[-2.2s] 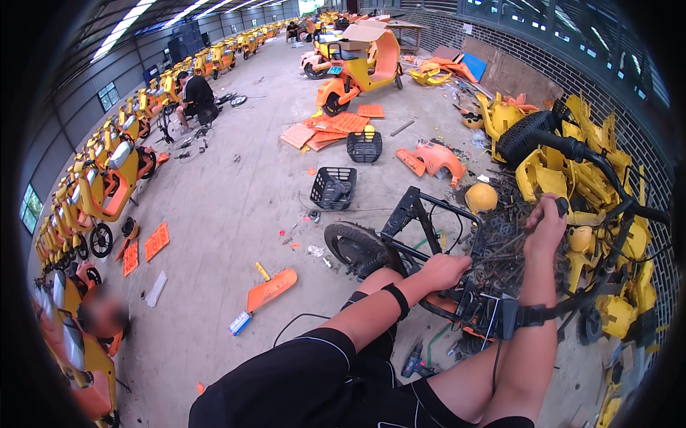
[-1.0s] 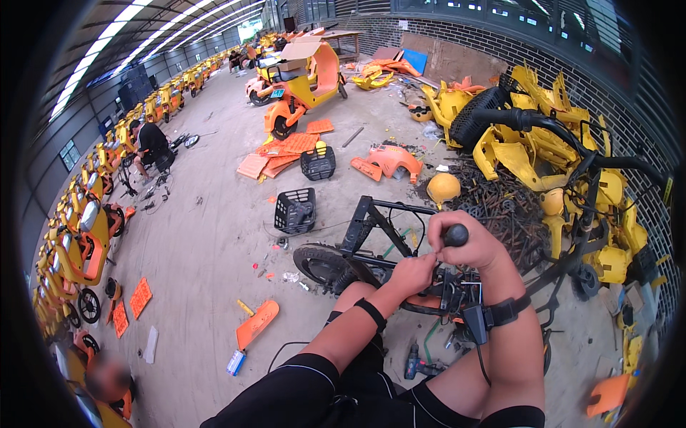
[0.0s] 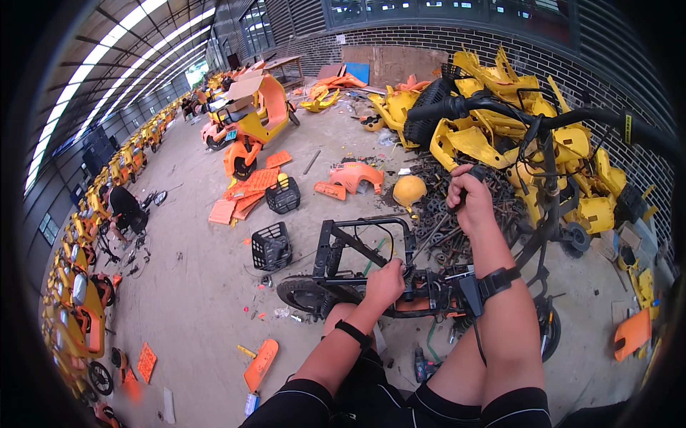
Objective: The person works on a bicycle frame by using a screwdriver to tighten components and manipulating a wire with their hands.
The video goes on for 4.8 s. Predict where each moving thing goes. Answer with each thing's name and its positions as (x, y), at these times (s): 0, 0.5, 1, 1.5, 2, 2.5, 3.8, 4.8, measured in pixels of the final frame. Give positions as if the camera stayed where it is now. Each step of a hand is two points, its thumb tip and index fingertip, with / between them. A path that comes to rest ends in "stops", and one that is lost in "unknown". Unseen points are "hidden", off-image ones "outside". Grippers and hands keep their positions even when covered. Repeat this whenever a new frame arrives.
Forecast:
long black-handled screwdriver: (449, 214) (447, 215) (454, 219) (443, 214) (445, 217) (477, 192) (467, 227) (486, 293)
metal bicycle chain: hidden hidden (412, 282) hidden hidden hidden (423, 331) (408, 324)
left hand: (404, 268)/(401, 266) (407, 268)/(404, 266) (406, 269)/(403, 267) (404, 271)/(403, 267) (403, 270)/(403, 265) (404, 269)/(403, 265) (409, 331)/(409, 333) (398, 325)/(397, 331)
right hand: (459, 179)/(459, 173) (453, 176)/(453, 170) (462, 176)/(462, 173) (432, 208)/(428, 203) (441, 212)/(436, 206) (467, 182)/(468, 178) (466, 179)/(465, 180) (525, 272)/(532, 259)

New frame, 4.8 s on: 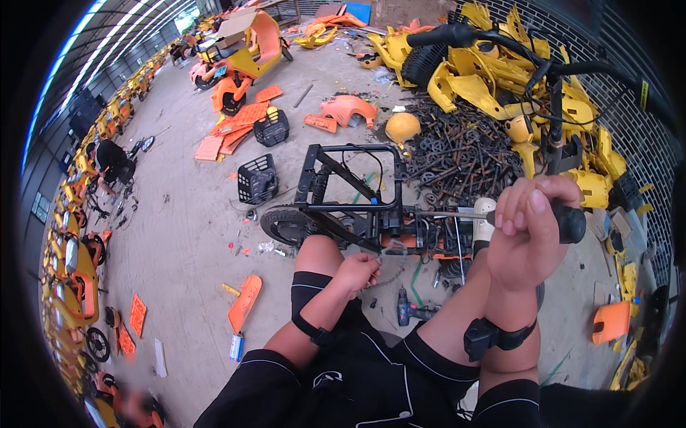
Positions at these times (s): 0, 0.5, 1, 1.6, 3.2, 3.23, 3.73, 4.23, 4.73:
long black-handled screwdriver: (488, 217) (481, 230) (476, 233) (460, 275) (416, 290) (414, 290) (408, 299) (505, 262) (477, 284)
metal bicycle chain: (392, 260) (384, 288) (391, 264) (351, 224) (354, 248) (357, 247) (373, 250) (443, 248) (409, 247)
left hand: (381, 261)/(380, 267) (375, 284)/(377, 289) (374, 268)/(381, 268) (351, 226)/(363, 224) (339, 215)/(356, 213) (340, 216)/(357, 214) (358, 228)/(374, 228) (423, 232)/(449, 232) (395, 231)/(417, 233)
right hand: (535, 198)/(543, 184) (498, 203)/(506, 195) (489, 204)/(497, 194) (510, 372)/(547, 340) (450, 378)/(454, 368) (439, 376)/(444, 367) (405, 394)/(416, 375) (507, 374)/(535, 335) (453, 405)/(487, 369)

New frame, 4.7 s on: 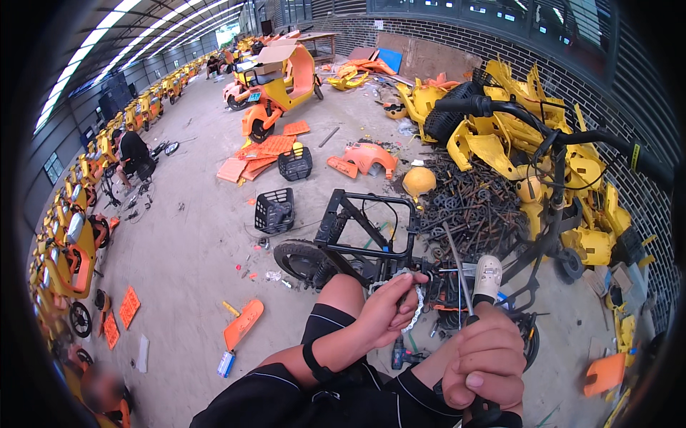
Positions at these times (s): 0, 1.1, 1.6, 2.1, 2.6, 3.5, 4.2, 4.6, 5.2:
long black-handled screwdriver: (471, 312) (507, 261) (504, 247) (480, 198) (481, 204) (468, 211) (467, 210) (463, 208) (457, 203)
metal bicycle chain: (417, 291) (421, 309) (407, 249) (407, 247) (404, 250) (401, 259) stops
left hand: (407, 275)/(425, 280) (426, 304)/(425, 307) (412, 231)/(414, 237) (406, 234)/(410, 241) (404, 246)/(406, 246) (402, 254)/(405, 247) stops
right hand: (446, 404)/(475, 378) (524, 221)/(525, 229) (516, 208)/(516, 218) (491, 158)/(491, 163) (503, 165)/(498, 171) (490, 171)/(482, 173) (489, 172)/(480, 175) (481, 167)/(475, 172) (465, 162)/(462, 171)

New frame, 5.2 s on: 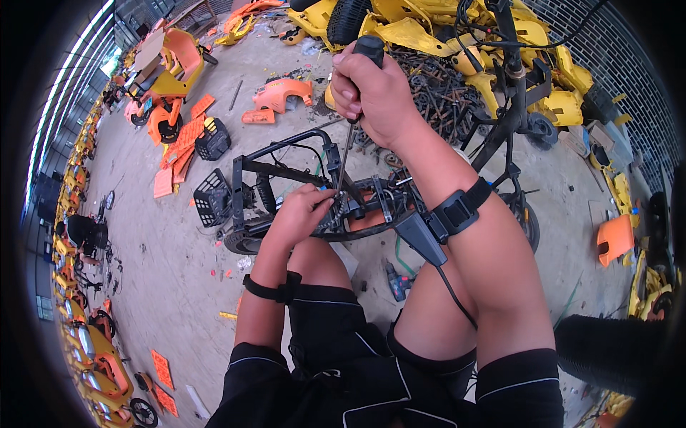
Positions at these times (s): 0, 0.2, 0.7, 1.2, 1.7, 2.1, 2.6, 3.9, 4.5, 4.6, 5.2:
long black-handled screwdriver: (353, 123) (345, 130) (327, 136) (350, 122) (332, 148) (338, 136) (357, 118) (349, 135) (330, 133) (330, 131) (332, 115)
metal bicycle chain: (336, 210) (334, 210) (335, 211) (334, 210) (332, 214) (332, 214) (333, 213) (331, 212) (333, 211) (335, 210) (333, 190)
left hand: (330, 203)/(333, 192) (329, 203)/(333, 192) (331, 203)/(334, 194) (331, 200)/(332, 192) (331, 202)/(331, 194) (332, 201)/(331, 193) (331, 201)/(330, 194) (331, 199)/(329, 193) (330, 196)/(329, 188) (334, 197)/(332, 189) (331, 172)/(327, 164)
right hand: (336, 58)/(342, 72) (317, 69)/(322, 79) (289, 132)/(302, 132) (317, 91)/(330, 105) (290, 143)/(305, 141) (299, 115)/(313, 118) (323, 92)/(332, 102) (335, 112)/(342, 100) (314, 144)/(322, 127) (321, 145)/(324, 128) (332, 127)/(328, 111)

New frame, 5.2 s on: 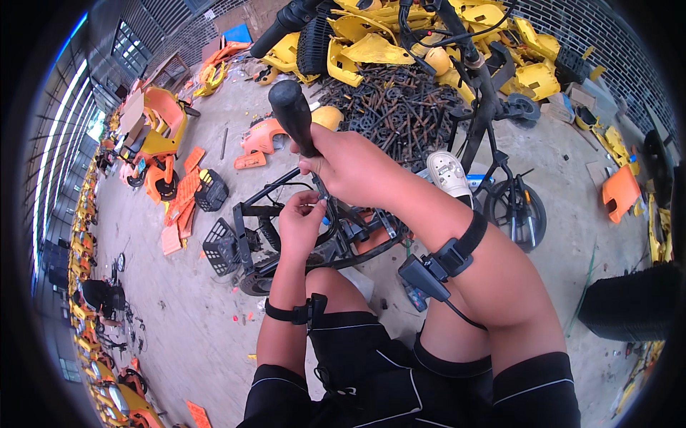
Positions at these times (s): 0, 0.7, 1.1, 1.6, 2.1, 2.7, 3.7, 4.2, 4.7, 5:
long black-handled screwdriver: (308, 152) (298, 151) (287, 157) (296, 137) (281, 130) (277, 116) (274, 113) (284, 119) (301, 120) (302, 115)
metal bicycle chain: (329, 219) (328, 222) (329, 223) (328, 223) (327, 216) (332, 210) (322, 208) (318, 208) (316, 218) (317, 218)
metal T-handle socket wrench: hidden hidden hidden hidden hidden hidden (428, 205) (417, 200) (409, 204) (406, 196)
left hand: (323, 203)/(318, 196) (320, 202)/(315, 199) (318, 197)/(316, 194) (318, 204)/(313, 199) (316, 175)/(314, 162) (313, 155)/(312, 138) (313, 160)/(318, 146) (317, 163)/(321, 148) (322, 166)/(324, 151) (322, 165)/(325, 151)
right hand: (310, 163)/(303, 148) (297, 163)/(298, 147) (293, 170)/(292, 154) (299, 148)/(296, 134) (289, 144)/(295, 138) (336, 128)/(338, 122) (435, 241)/(444, 226) (429, 225)/(432, 226) (427, 246)/(423, 234) (425, 242)/(422, 226)

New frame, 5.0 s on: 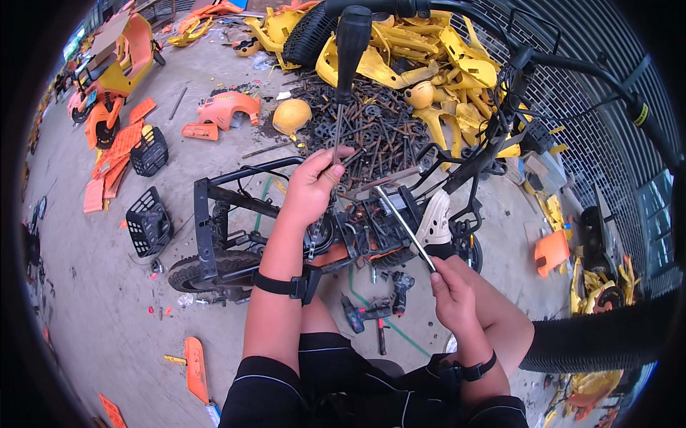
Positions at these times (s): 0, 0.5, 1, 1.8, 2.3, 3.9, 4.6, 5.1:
long black-handled screwdriver: (341, 104) (325, 100) (331, 103) (331, 103) (330, 98) (324, 97) (308, 96) (297, 92)
metal T-handle socket wrench: (403, 224) (392, 224) (390, 226) (383, 234) (410, 216) (382, 235) (399, 232) (392, 225)
left hand: (343, 169)/(348, 154) (337, 167)/(343, 159) (341, 171)/(345, 159) (342, 169)/(346, 159) (340, 167)/(345, 157) (338, 165)/(343, 156) (332, 160)/(337, 154) (320, 132)/(326, 131)
right hand: (433, 275)/(429, 260) (427, 272)/(424, 257) (424, 275)/(423, 260) (424, 277)/(421, 260) (439, 274)/(438, 256) (414, 281)/(413, 267) (422, 282)/(423, 267) (404, 258)/(405, 248)

